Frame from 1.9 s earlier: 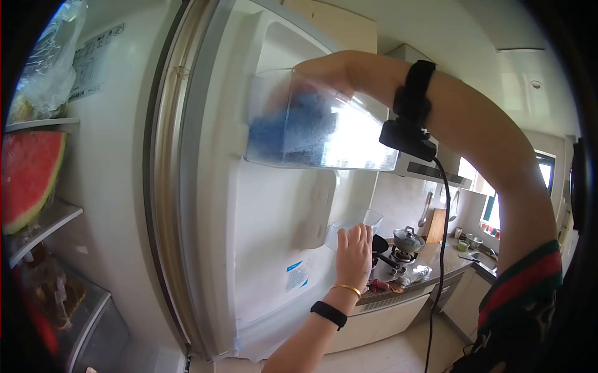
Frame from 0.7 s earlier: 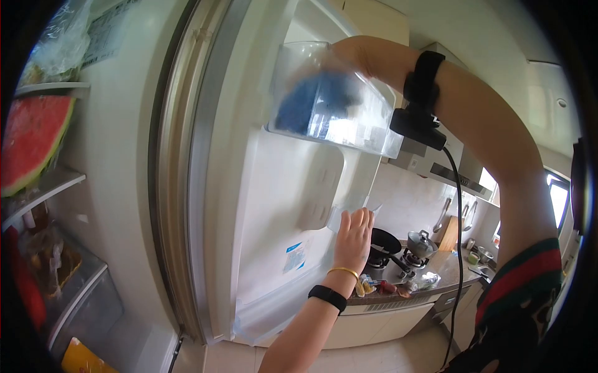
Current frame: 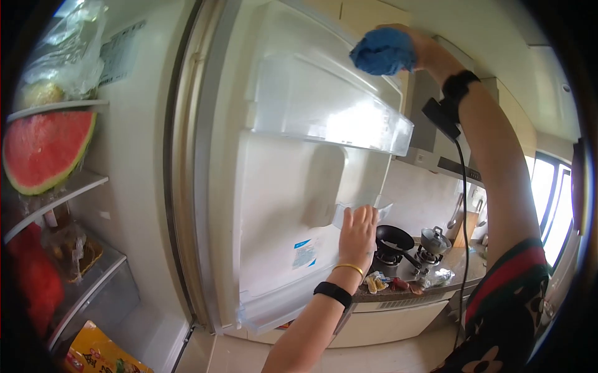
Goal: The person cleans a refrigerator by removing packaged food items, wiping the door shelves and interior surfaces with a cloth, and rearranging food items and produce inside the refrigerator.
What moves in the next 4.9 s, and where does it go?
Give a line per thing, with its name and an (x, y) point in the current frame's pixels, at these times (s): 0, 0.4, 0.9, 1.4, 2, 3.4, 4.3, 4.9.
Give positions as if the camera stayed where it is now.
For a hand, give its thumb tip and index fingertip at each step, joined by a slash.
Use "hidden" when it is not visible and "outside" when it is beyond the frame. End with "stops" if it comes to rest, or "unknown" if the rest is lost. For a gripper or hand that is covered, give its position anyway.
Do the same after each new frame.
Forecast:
blue cloth: (383, 52) (443, 214) (418, 294) outside (338, 372) (381, 138) (379, 107) (410, 114)
refrigerator door: (294, 177) (297, 175) (306, 182) (306, 182) (306, 182) (338, 191) (348, 182) (340, 186)
left hand: (371, 224)/(371, 210) (372, 226)/(373, 214) (384, 265)/(392, 234) (338, 368)/(333, 355) outside/(321, 360) (399, 267)/(408, 252) (390, 260)/(399, 246) (392, 254)/(396, 237)
right hand: (369, 32)/(361, 46) (455, 185)/(435, 203) (424, 304)/(428, 298) (359, 366)/(357, 362) (341, 359)/(334, 357) (392, 169)/(401, 148) (395, 139)/(384, 124) (409, 133)/(412, 100)

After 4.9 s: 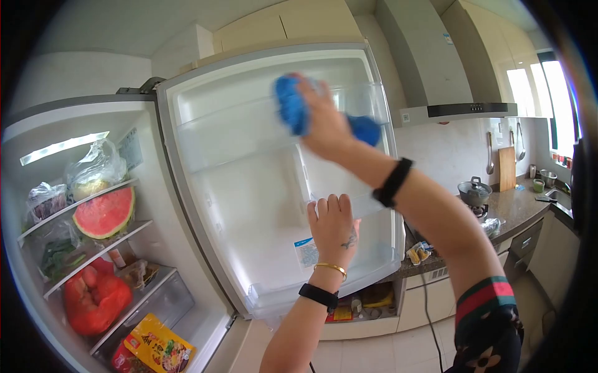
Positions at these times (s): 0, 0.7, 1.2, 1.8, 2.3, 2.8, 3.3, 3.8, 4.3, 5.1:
blue cloth: (293, 104) (361, 95) (295, 330) outside outside outside outside outside (195, 351) (313, 335)
refrigerator door: (285, 177) (280, 202) (219, 268) (219, 268) (219, 268) (219, 268) (219, 268) (219, 268) (219, 268) (286, 191)
yellow soup packet bunched with red packets: (159, 346) (159, 346) (159, 346) (156, 353) (149, 361) (139, 361) (141, 362) (150, 353) (232, 362) (139, 41)
red seasoning packet: (125, 361) (125, 361) (125, 361) (125, 361) (124, 367) (127, 358) (131, 349) (137, 337) (213, 371) hidden
left hand: (355, 219)/(345, 202) (358, 219)/(345, 195) (271, 317)/(297, 305) outside outside outside outside outside/(145, 368) (214, 354)/(186, 320) (315, 337)/(311, 327)
right hand: (299, 119)/(290, 93) (372, 100)/(367, 80) (307, 338)/(293, 325) (170, 353)/(171, 337) (164, 361)/(162, 354) (154, 362)/(151, 341) (154, 368)/(148, 360) (162, 362)/(150, 339) (255, 356)/(246, 331) (180, 21)/(203, 1)

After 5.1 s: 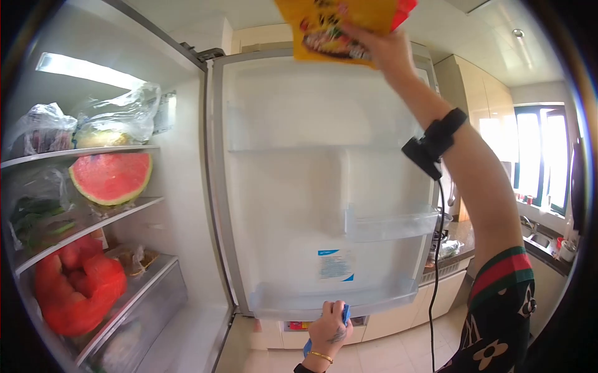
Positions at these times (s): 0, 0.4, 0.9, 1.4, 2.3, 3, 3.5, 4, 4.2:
blue cloth: (344, 315) (345, 314) (348, 313) (350, 307) (352, 301) (352, 299) stops
refrigerator door: (327, 186) (327, 185) (326, 187) (325, 185) (322, 185) stops
yellow soup packet bunched with red packets: (336, 23) (285, 77) (283, 102) (278, 104) (301, 108) stops
red seasoning packet: hidden hidden hidden hidden (345, 98) (384, 49) (303, 59) (289, 113) (287, 115)
left hand: (344, 318)/(343, 307) (344, 317)/(341, 306) (348, 317)/(343, 305) (351, 312)/(344, 301) (353, 307)/(345, 294) (353, 304)/(346, 291) stops
right hand: (345, 27)/(352, 20) (297, 75)/(302, 76) (303, 94)/(313, 100) (300, 81)/(303, 96) (328, 73)/(329, 72) (406, 47)/(405, 40) (325, 62)/(326, 56) (314, 103)/(314, 94) (303, 101)/(299, 87)

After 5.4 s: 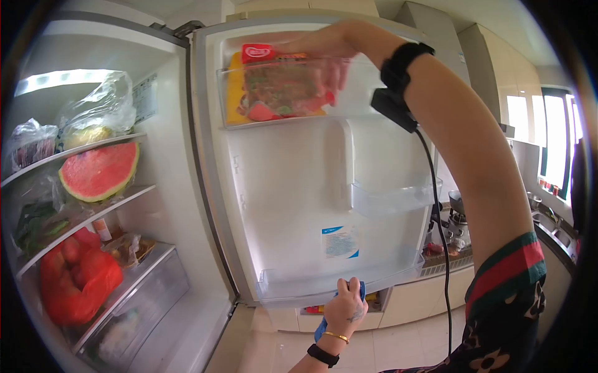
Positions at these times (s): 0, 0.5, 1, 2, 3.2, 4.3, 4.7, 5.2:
blue cloth: (361, 292) (360, 291) (359, 285) (344, 267) (349, 280) (302, 324) (331, 303) (366, 272)
refrigerator door: (322, 163) (315, 162) (304, 181) (252, 211) (234, 196) (266, 186) (266, 186) (265, 208)
red seasoning packet: (283, 82) (281, 80) (256, 103) stops
clear bag of green vegetables: (476, 235) (476, 235) (476, 235) (476, 235) (481, 248) (292, 258) (305, 264) (308, 264)
left hand: (360, 297)/(354, 285) (360, 297)/(354, 284) (358, 286)/(356, 276) (351, 265)/(335, 256) (334, 267)/(331, 254) (300, 319)/(292, 310) (328, 300)/(313, 285) (368, 264)/(340, 256)
right hand: (278, 49)/(293, 77) (307, 50)/(338, 77) (440, 127)/(442, 136) (449, 269)/(446, 272) (488, 258)/(490, 251) (312, 260)/(298, 249) (312, 279)/(302, 262) (400, 266)/(401, 262)

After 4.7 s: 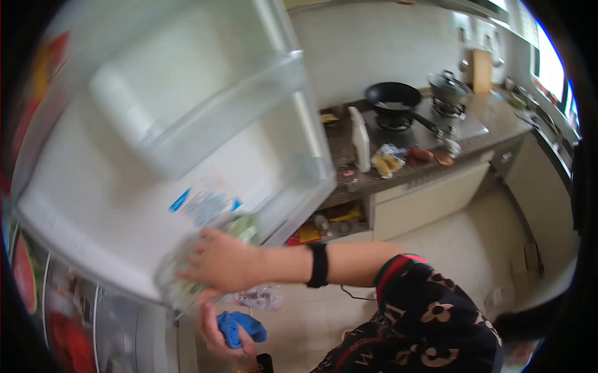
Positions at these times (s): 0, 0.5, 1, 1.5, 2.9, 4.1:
blue cloth: (239, 328) (287, 270) (273, 277) (266, 271) (266, 276) (262, 264)
refrigerator door: (173, 131) (170, 170) (159, 181) (166, 156) (173, 143) (152, 100)
clear bag of dried spices: (348, 175) (348, 175) (344, 172) (361, 151) (203, 69) (211, 78)
left hand: (234, 324)/(206, 307) (281, 264)/(233, 253) (246, 271)/(221, 266) (254, 269)/(225, 260) (256, 274)/(229, 256) (254, 246)/(225, 212)
right hand: (202, 299)/(185, 272) (375, 193)/(375, 187) (357, 192)/(346, 178) (382, 154)/(381, 139) (243, 54)/(225, 19) (397, 164)/(399, 160)

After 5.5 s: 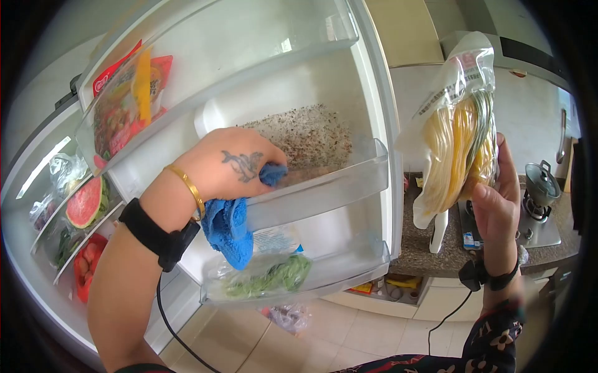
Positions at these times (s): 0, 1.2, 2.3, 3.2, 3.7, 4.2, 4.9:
blue cloth: (230, 224) (221, 201) (246, 226) (237, 239) hidden hidden (318, 316)
refrigerator door: (252, 145) (252, 145) (228, 133) (231, 135) (306, 169) (302, 203) (271, 171)
clear bag of dried spices: (299, 142) (279, 120) (278, 106) (265, 35) hidden hidden hidden
vacuum pack of yellow pickled vegetables: (455, 135) (294, 158) (301, 168) stops
red sausage package: (489, 254) (489, 254) (489, 254) (489, 254) (489, 254) (490, 248) (455, 231)
left hand: (271, 194)/(273, 169) (231, 138)/(229, 123) (243, 203)/(238, 161) (242, 183)/(228, 173) (232, 271)/(213, 258) (326, 296)/(316, 286) (316, 305)/(309, 295)
right hand: (481, 183)/(478, 134) (330, 135)/(316, 140) (337, 65)/(335, 38) outside (484, 218)/(482, 212) (490, 262)/(498, 248) (464, 256)/(476, 220)

